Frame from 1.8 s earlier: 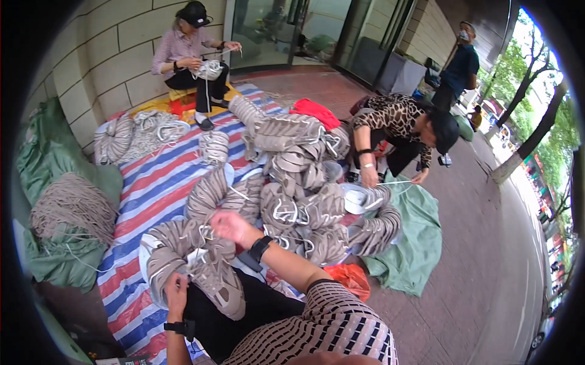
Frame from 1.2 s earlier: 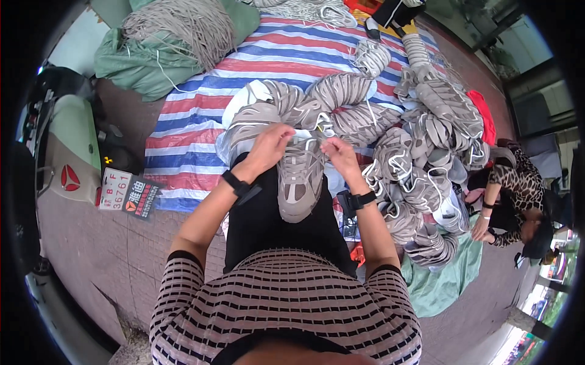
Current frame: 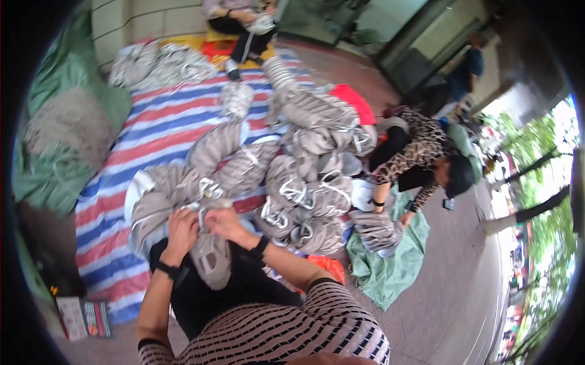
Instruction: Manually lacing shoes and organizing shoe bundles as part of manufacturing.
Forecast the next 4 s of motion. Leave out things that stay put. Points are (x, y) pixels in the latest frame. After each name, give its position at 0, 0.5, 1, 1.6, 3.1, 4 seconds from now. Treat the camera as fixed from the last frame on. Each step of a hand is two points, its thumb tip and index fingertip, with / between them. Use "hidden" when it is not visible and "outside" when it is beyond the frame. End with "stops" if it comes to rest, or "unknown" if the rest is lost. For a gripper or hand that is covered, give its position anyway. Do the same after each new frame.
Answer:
left hand: (197, 225)/(199, 218) (200, 222)/(198, 219) (114, 226)/(112, 226) (179, 242)/(173, 230) (198, 211)/(190, 215) (116, 181)/(114, 181)
right hand: (206, 222)/(207, 223) (205, 218)/(210, 224) (207, 224)/(206, 227) (214, 230)/(205, 218) (220, 223)/(219, 221) (227, 226)/(224, 216)

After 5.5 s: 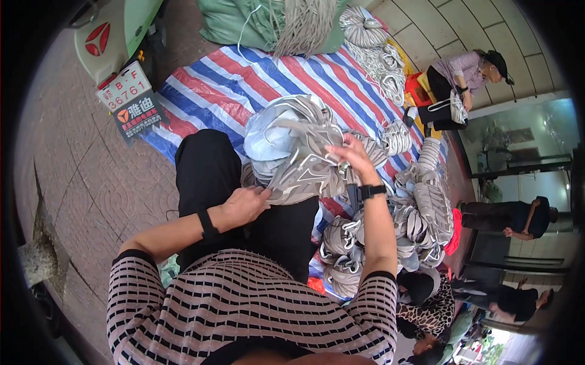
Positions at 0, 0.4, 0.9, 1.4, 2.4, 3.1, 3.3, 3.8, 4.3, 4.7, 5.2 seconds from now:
grey shoe upper with laces: (297, 178) (280, 156) (292, 142) hidden hidden hidden hidden hidden hidden hidden hidden
tied bundle of grey shoe uppers: (297, 141) (293, 134) (295, 131) (287, 133) (300, 134) (297, 132) (288, 133) stops
grey shoe upper with white stripe: hidden hidden hidden (293, 174) (299, 196) (289, 190) (291, 192) (299, 189) (303, 184) (300, 167) (300, 167)
left hand: (265, 210)/(267, 192) (271, 200)/(288, 169) (295, 183)/(319, 168) (302, 217)/(321, 189) (291, 189)/(283, 163) (270, 193)/(259, 166) (272, 203)/(259, 176) (276, 202)/(272, 186) (279, 190)/(288, 177) (198, 90)/(199, 82) (195, 51)/(196, 54)
right hand: (328, 146)/(336, 139) (299, 168)/(301, 134) (327, 141)/(322, 123) (312, 118)/(321, 106) (305, 154)/(312, 144) (283, 153)/(287, 146) (281, 160)/(283, 155) (284, 166)/(287, 160) (341, 155)/(339, 149) (454, 124)/(452, 116) (413, 48)/(409, 43)

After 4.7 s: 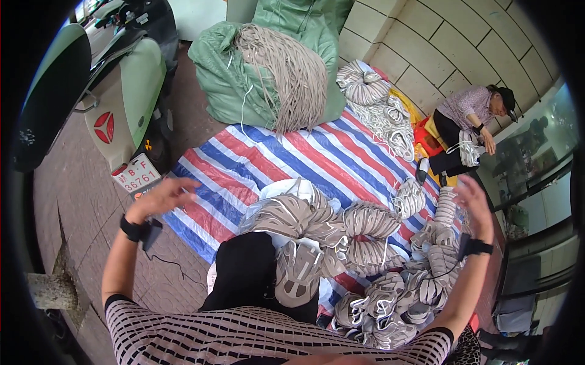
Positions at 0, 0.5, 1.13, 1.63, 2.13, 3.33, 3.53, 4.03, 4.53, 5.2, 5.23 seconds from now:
large bundle of grey shoelaces: (288, 75) (288, 75) (288, 75) (277, 85) (279, 137) (229, 156) (223, 160) (223, 182) (221, 190) (219, 165) (219, 166)
small bunch of grey shoelaces: hidden hidden hidden hidden hidden hidden hidden hidden (246, 170) (259, 152) (258, 152)
left hand: (197, 199)/(199, 188) (193, 154)/(195, 154) (222, 145)/(225, 146) (226, 109)/(229, 111) (279, 137)/(282, 136) (210, 135)/(235, 132) (211, 139)/(231, 136) (213, 165)/(232, 175) (234, 197)/(245, 167) (203, 156)/(212, 131) (203, 156)/(212, 131)
right hand: (460, 189)/(459, 178) (407, 116)/(403, 108) (311, 84)/(334, 74) (302, 119)/(302, 110) (314, 181)/(309, 171) (251, 165)/(257, 159) (247, 164)/(251, 164) (245, 158)/(244, 159) (252, 175)/(245, 169) (284, 164)/(298, 163) (286, 164)/(299, 163)

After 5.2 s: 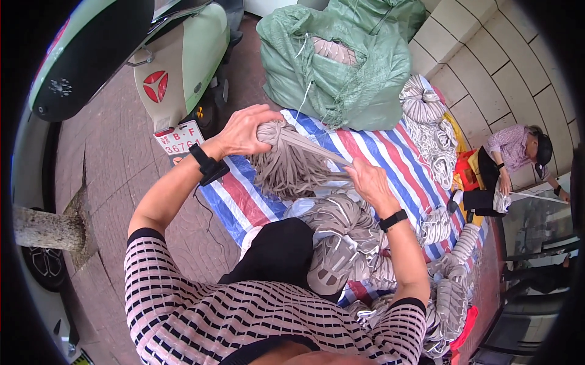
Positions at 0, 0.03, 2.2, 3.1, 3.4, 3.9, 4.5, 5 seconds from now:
large bundle of grey shoelaces: (285, 160) (285, 160) (283, 146) (292, 154) (270, 153) (273, 149) (286, 170) (286, 170)
small bunch of grey shoelaces: (320, 151) (320, 151) hidden (329, 137) (378, 181) (449, 268) (403, 238) (357, 290)
left hand: (265, 143)/(279, 119) (265, 143)/(279, 119) (265, 108)/(267, 91) (280, 135)/(294, 114) (240, 115)/(244, 98) (253, 101)/(247, 87) (378, 238)/(406, 197) (212, 171)/(226, 162)
right hand: (343, 169)/(356, 171) (345, 170)/(356, 172) (457, 228)/(456, 231) (349, 141)/(347, 151) (443, 195)/(443, 200) (498, 274)/(495, 280) (401, 242)/(402, 238) (436, 334)/(437, 325)

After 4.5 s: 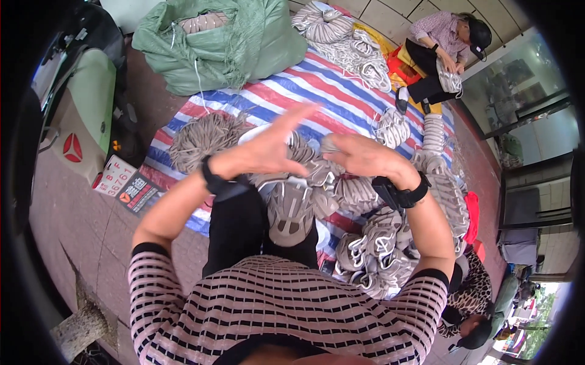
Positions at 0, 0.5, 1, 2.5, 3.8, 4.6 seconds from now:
grey shoe upper with white stripe: (290, 213) (290, 213) (290, 213) (290, 213) (290, 213) (284, 226)
small bunch of grey shoelaces: (331, 151) (283, 220) (269, 268) (271, 277) stops
single grey shoelace: hidden hidden hidden (298, 219) hidden (289, 244)
left hand: (304, 163)/(311, 108) (123, 189)/(130, 174) (175, 278)/(178, 264) (201, 199)/(202, 201) (277, 224)/(279, 213) (277, 260)/(287, 250)
right hand: (333, 156)/(336, 152) (432, 240)/(428, 230) (370, 283)/(371, 272) (417, 233)/(420, 228) (281, 218)/(277, 214) (296, 225)/(294, 221)

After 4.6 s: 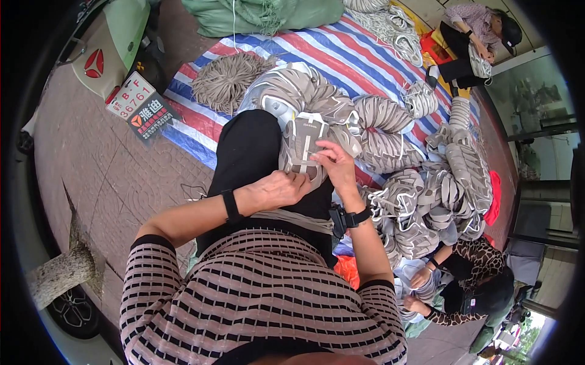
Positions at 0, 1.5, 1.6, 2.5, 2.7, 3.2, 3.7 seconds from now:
single grey shoelace: (306, 173) (308, 164) (308, 164) (304, 153) (306, 142) (300, 148) (296, 145)
left hand: (289, 189)/(303, 178) (301, 163)/(300, 157) (301, 163)/(300, 157) (59, 165)/(66, 159) (107, 112)/(106, 118) (324, 98)/(329, 114) (268, 75)/(276, 87)
right hand: (317, 154)/(315, 149) (315, 161)/(314, 158) (314, 161)/(313, 158) (460, 201)/(457, 198) (521, 176)/(517, 170) (322, 130)/(326, 120) (413, 138)/(407, 127)

